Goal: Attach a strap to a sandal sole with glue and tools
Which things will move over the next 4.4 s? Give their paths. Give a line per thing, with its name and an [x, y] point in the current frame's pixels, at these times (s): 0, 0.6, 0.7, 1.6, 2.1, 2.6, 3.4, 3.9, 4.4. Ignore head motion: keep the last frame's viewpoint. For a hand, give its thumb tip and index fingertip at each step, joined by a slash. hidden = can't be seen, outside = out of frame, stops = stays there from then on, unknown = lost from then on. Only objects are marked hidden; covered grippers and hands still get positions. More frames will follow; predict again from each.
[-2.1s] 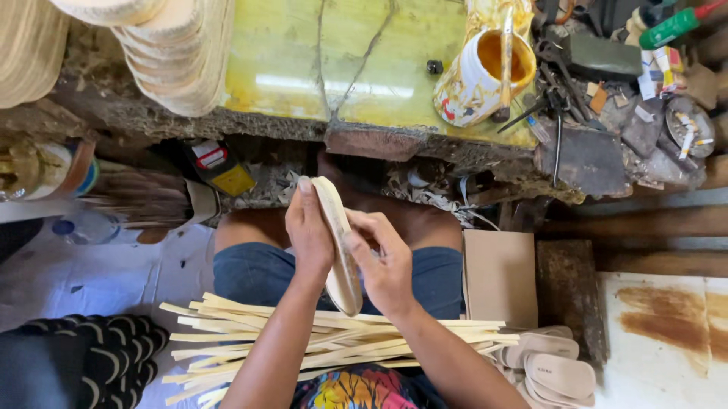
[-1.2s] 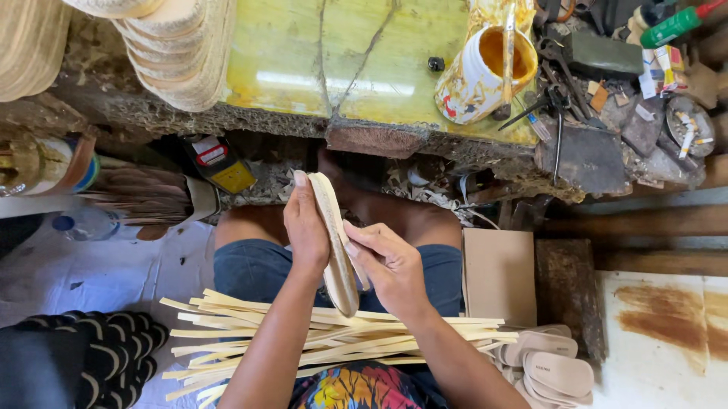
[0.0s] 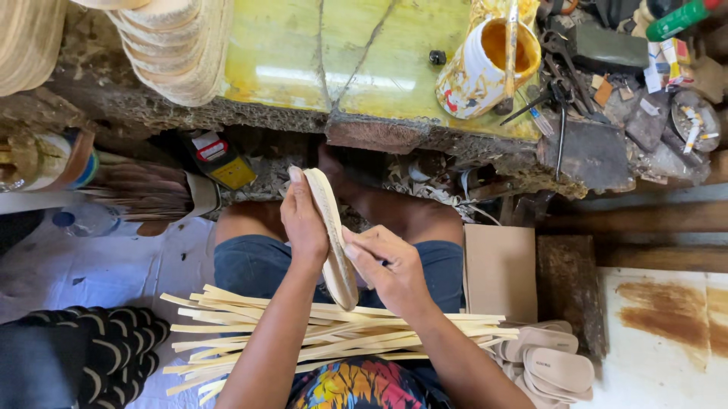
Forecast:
cream sandal sole: [333, 239] [328, 230] [331, 229] [324, 224] [319, 220] [320, 218] [315, 213] [304, 185] [303, 184]
thin cream strap strip: [344, 248] [338, 238] [341, 237] [338, 246] [339, 255] [334, 244] [333, 246] [332, 236] [329, 236]
left hand: [296, 176]/[315, 177] [292, 167]/[307, 165] [301, 167]/[311, 163] [312, 175]/[293, 157] [305, 170]/[288, 154] [304, 173]/[285, 155] [300, 166]/[281, 146] [302, 176]/[272, 148] [303, 172]/[275, 145]
right hand: [351, 249]/[342, 232] [329, 242]/[339, 220] [330, 242]/[343, 217] [339, 246]/[335, 226] [344, 257]/[335, 237] [336, 237]/[338, 244] [317, 256]/[330, 226] [339, 240]/[331, 222] [331, 242]/[324, 221]

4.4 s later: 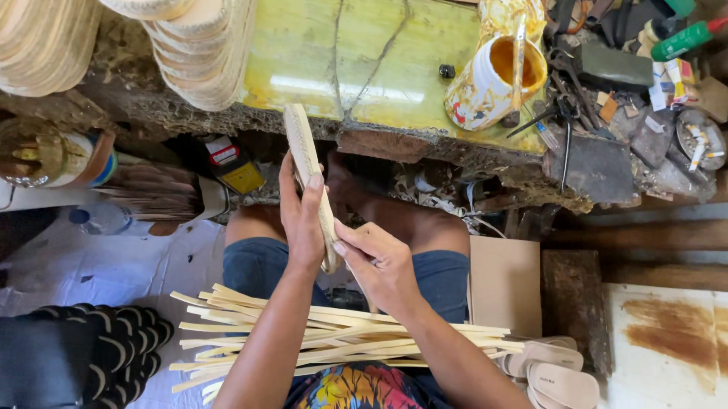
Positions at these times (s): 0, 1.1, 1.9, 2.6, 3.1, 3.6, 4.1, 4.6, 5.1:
cream sandal sole: [314, 187] [308, 188] [303, 192] [320, 176] [328, 175] [334, 179] [325, 180] [313, 191] [352, 243]
thin cream strap strip: [337, 239] [330, 234] [334, 243] [347, 236] [355, 240] [358, 247] [359, 262] [352, 256] [395, 261]
left hand: [314, 176]/[288, 150] [300, 167]/[285, 154] [289, 175]/[269, 159] [328, 175]/[297, 145] [332, 168]/[300, 140] [334, 164]/[311, 145] [315, 167]/[302, 154] [304, 172]/[305, 167] [288, 257]/[304, 243]
right hand: [339, 245]/[333, 224] [336, 245]/[330, 230] [328, 256]/[337, 230] [357, 251]/[356, 232] [365, 256]/[360, 236] [368, 259]/[361, 242] [365, 268]/[357, 253] [354, 271]/[356, 257] [392, 269]/[392, 249]

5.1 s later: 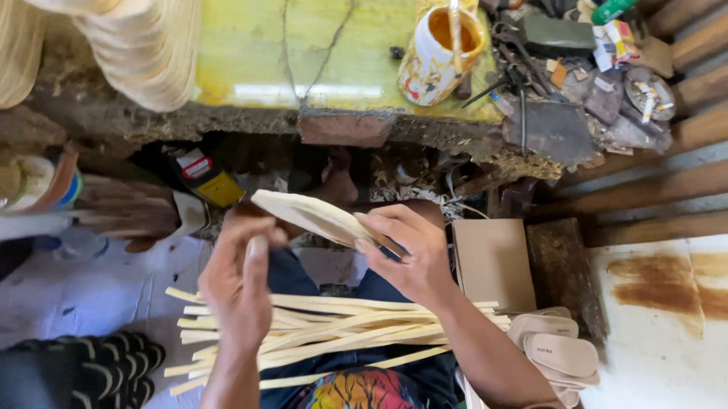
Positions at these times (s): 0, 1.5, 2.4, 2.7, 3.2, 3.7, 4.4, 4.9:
cream sandal sole: [318, 218] [318, 245] [320, 249] [336, 248] [362, 231] [368, 236] [362, 235] [364, 232]
thin cream strap strip: [363, 231] [329, 249] [333, 231] [346, 223] [368, 228] [380, 244] [366, 236] [367, 232]
left hand: [255, 238]/[271, 224] [267, 187]/[308, 198] [329, 245]/[316, 206] [327, 236]/[314, 204] [349, 234]/[350, 206] [352, 234]/[362, 211] [348, 229]/[356, 208] [346, 222]/[356, 204]
right hand: [360, 239]/[358, 219] [341, 268]/[333, 247] [343, 241]/[331, 224] [339, 230]/[331, 210] [360, 235]/[361, 214] [380, 239]/[373, 227] [375, 240]/[362, 228] [379, 239]/[372, 226]

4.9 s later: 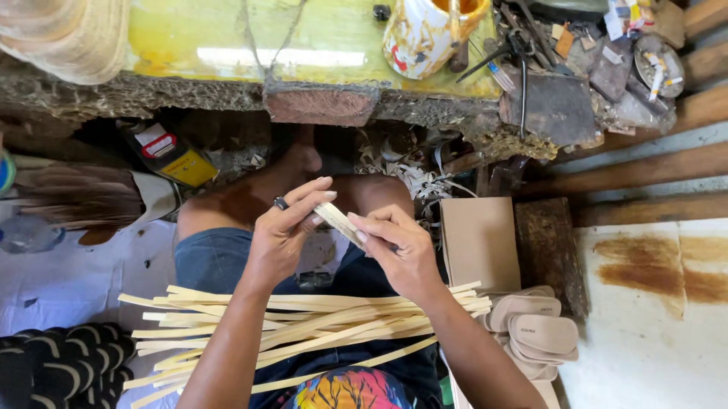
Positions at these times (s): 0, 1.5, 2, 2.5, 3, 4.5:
cream sandal sole: [344, 226] [334, 220] [345, 224] [351, 229] [348, 227] [314, 239]
thin cream strap strip: [347, 226] [337, 218] [340, 216] [339, 215] [348, 224] [303, 241]
left hand: [324, 214]/[334, 195] [327, 211]/[321, 184] [347, 226]/[333, 189] [349, 228]/[335, 190] [343, 218]/[327, 185] [287, 260]/[284, 236]
right hand: [361, 233]/[352, 220] [352, 226]/[345, 216] [349, 218]/[351, 221] [344, 214]/[365, 225] [362, 233]/[358, 221] [301, 247]/[302, 235]

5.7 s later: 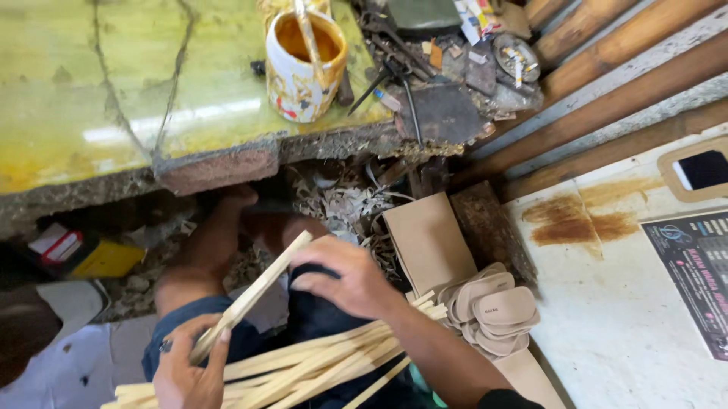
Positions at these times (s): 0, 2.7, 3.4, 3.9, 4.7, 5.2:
orange-handled scissors: hidden outside [293, 257] [306, 241] [293, 357] [292, 352]
left hand: [222, 329]/[218, 322] [227, 305]/[229, 308] [241, 314]/[233, 300] [239, 309]/[232, 300] stops
right hand: [298, 284]/[290, 264] outside [265, 287]/[286, 268] [274, 276]/[288, 261] [310, 375]/[308, 384] [285, 366]/[300, 378]

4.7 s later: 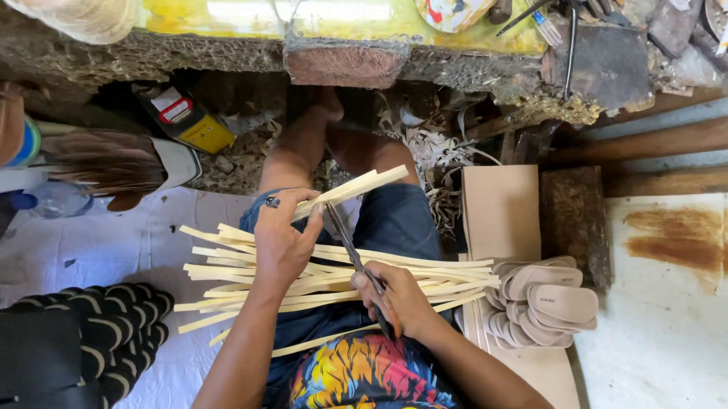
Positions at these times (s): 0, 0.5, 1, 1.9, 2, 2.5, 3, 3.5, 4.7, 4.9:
orange-handled scissors: [357, 266] [357, 260] [352, 259] [405, 227] [397, 228] [604, 49] outside stops
small blue-handled tool: [546, 27] [546, 27] [546, 27] [546, 27] [546, 27] [546, 27] [546, 27] [533, 22] [598, 74] outside
left hand: [318, 205]/[316, 196] [320, 203]/[322, 196] [318, 204]/[319, 196] [321, 210]/[321, 205] [319, 210]/[319, 203] [303, 215]/[303, 205] [311, 213]/[310, 204] [308, 219]/[306, 207] [316, 208]/[316, 204] [315, 220]/[313, 207]
right hand: [367, 287]/[364, 294] [347, 271]/[356, 287] [340, 271]/[359, 288] [392, 243]/[386, 249] [380, 250]/[381, 260] [574, 83]/[594, 71] [537, 36]/[545, 15] [518, 31]/[533, 16] [562, 64]/[568, 74] outside

